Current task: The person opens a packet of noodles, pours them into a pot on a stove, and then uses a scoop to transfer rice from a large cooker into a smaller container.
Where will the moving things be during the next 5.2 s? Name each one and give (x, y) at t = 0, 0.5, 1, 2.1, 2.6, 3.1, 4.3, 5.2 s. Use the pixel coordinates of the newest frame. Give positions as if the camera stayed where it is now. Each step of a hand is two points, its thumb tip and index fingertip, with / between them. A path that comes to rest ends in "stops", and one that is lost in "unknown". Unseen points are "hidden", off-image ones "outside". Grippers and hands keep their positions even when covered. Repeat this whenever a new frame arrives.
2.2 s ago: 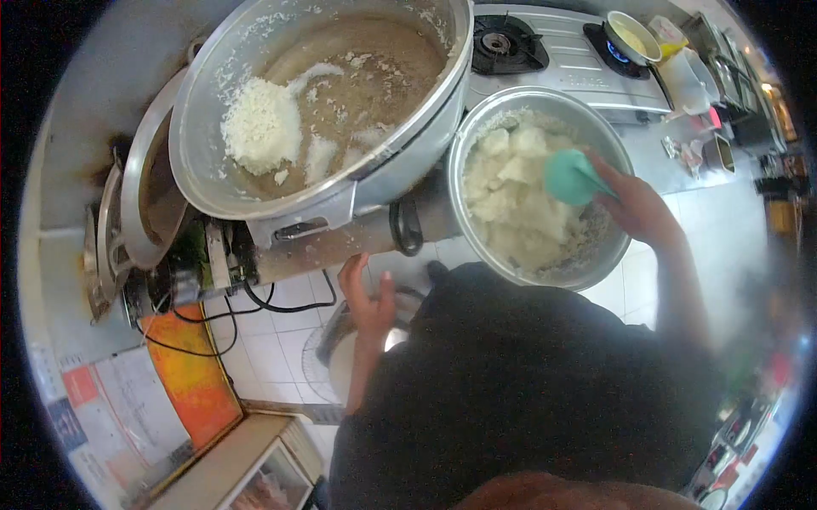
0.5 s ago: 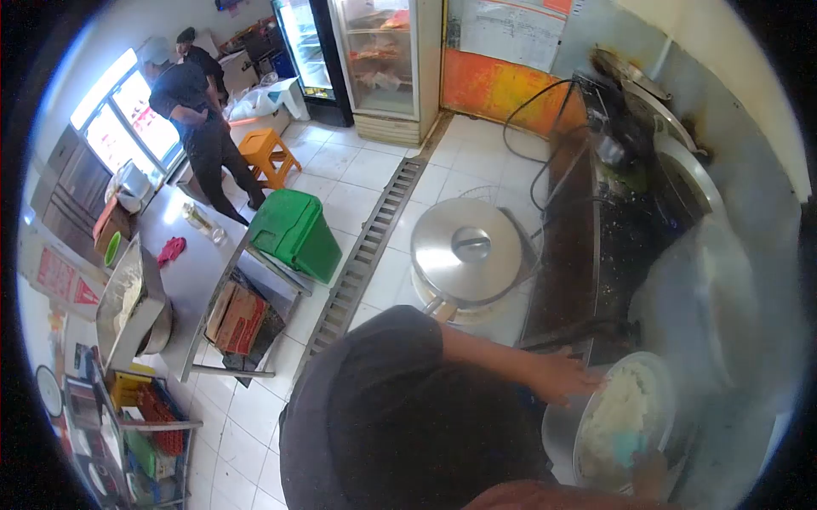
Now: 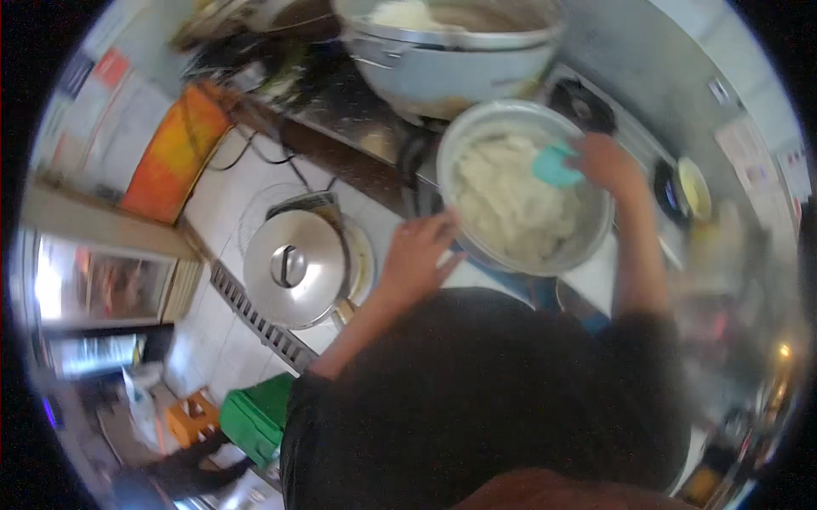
teal plastic scoop: (555, 164) (543, 173) (505, 157) (507, 188) (537, 19) (473, 19) (404, 41) outside
large clump of white rice: (403, 15) (403, 15) (403, 15) (403, 15) (403, 15) (403, 15) (381, 34) outside
left hand: (460, 256)/(458, 218) (457, 255)/(458, 223) (458, 263)/(457, 221) (443, 194)/(447, 183) (351, 136)/(352, 138) (351, 105)/(348, 78) (379, 88)/(355, 52) (377, 86)/(355, 51)
right hand: (568, 164)/(570, 146) (551, 173)/(556, 155) (514, 157)/(520, 137) (516, 194)/(513, 171) (560, 27)/outside (487, 29)/(494, 28) (411, 44)/(422, 53) outside

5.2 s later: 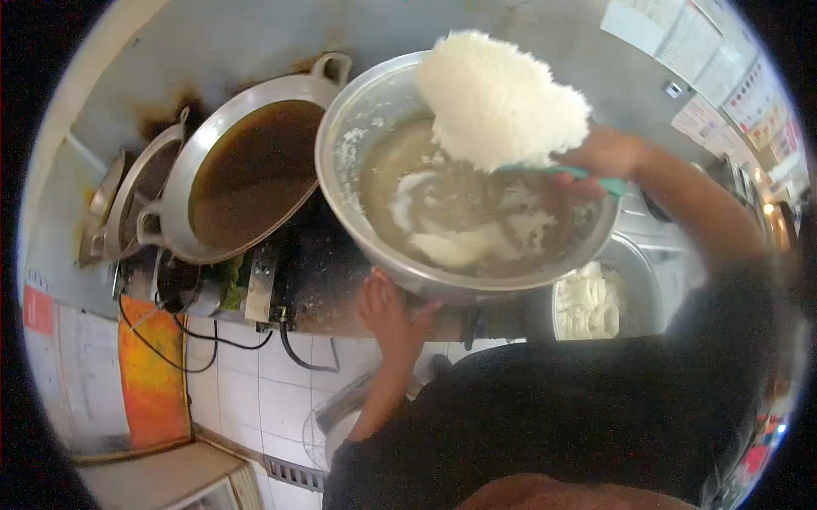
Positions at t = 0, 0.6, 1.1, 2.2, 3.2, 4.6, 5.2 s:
teal plastic scoop: (530, 167) (630, 305) (621, 341) (640, 346) (617, 288) (491, 168) (429, 217)
large clump of white rice: (500, 102) (601, 284) (619, 298) (649, 306) hidden hidden hidden
left hand: (438, 304)/(381, 271) (445, 313)/(398, 294) (592, 340)/(591, 317) (594, 325)/(578, 299) (600, 328)/(579, 302) (441, 306)/(388, 287) (452, 307)/(380, 278)
right hand: (546, 162)/(566, 178) (646, 333)/(653, 300) (635, 335)/(630, 330) (659, 333)/(653, 327) (636, 291)/(636, 284) (526, 164)/(526, 154) (461, 194)/(434, 187)

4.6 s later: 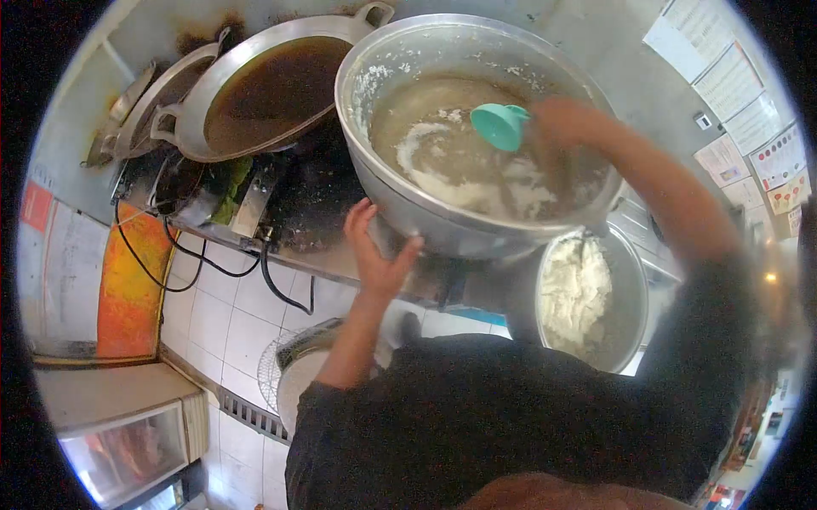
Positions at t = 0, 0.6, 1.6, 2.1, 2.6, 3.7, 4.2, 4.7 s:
teal plastic scoop: (500, 126) (430, 159) (521, 122) (623, 314) (626, 325) (536, 123) (514, 206) (407, 99)
left hand: (419, 239)/(372, 206) (431, 249)/(368, 203) (424, 244)/(362, 201) (461, 293)/(452, 276) (576, 321)/(580, 298) (398, 251)/(382, 235) (403, 240)/(392, 228) (402, 242)/(389, 229)
right hand: (535, 129)/(538, 122) (466, 143)/(442, 133) (624, 172)/(625, 184) (637, 337)/(643, 314) (641, 334)/(640, 318) (565, 127)/(561, 120) (563, 199)/(563, 197) (415, 120)/(424, 134)

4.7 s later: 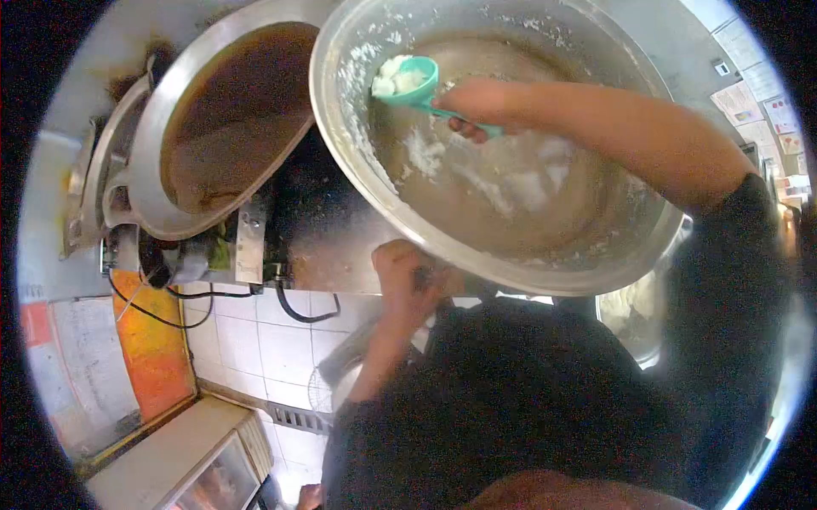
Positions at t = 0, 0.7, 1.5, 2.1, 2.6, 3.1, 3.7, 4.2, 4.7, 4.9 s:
teal plastic scoop: (411, 84) (717, 250) (576, 103) (543, 174) (443, 110) (465, 201) (715, 159) (715, 243) (578, 200) (531, 163)
left hand: (449, 271)/(430, 262) (438, 270)/(416, 237) (464, 273)/(430, 240) (479, 277)/(431, 252) (472, 279)/(430, 251) (474, 277)/(428, 245) (470, 279)/(426, 262) (472, 274)/(427, 252) (397, 286)/(372, 283) (369, 305)/(349, 302)
right hand: (429, 111)/(445, 127) (716, 285)/(716, 268) (631, 121)/(621, 104) (595, 196)/(597, 190) (491, 112)/(487, 107) (522, 176)/(497, 169) (737, 212)/(720, 212) (730, 288)/(736, 263) (652, 194)/(636, 140) (613, 159)/(588, 122)

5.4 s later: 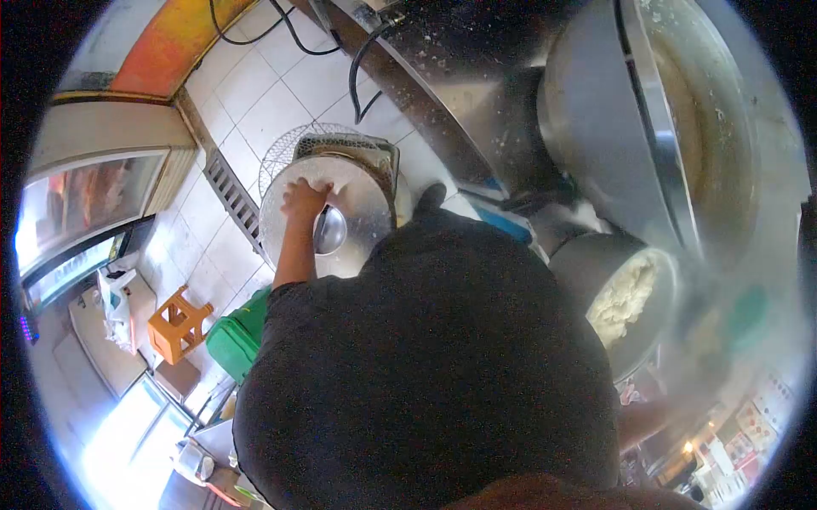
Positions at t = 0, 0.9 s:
teal plastic scoop: (744, 316) (620, 371)
round steel lid with handle: (328, 223) (323, 193)
left hand: (327, 188)/(301, 184) (302, 199)/(288, 195)
right hand: (720, 361)/(726, 352) (612, 390)/(622, 390)

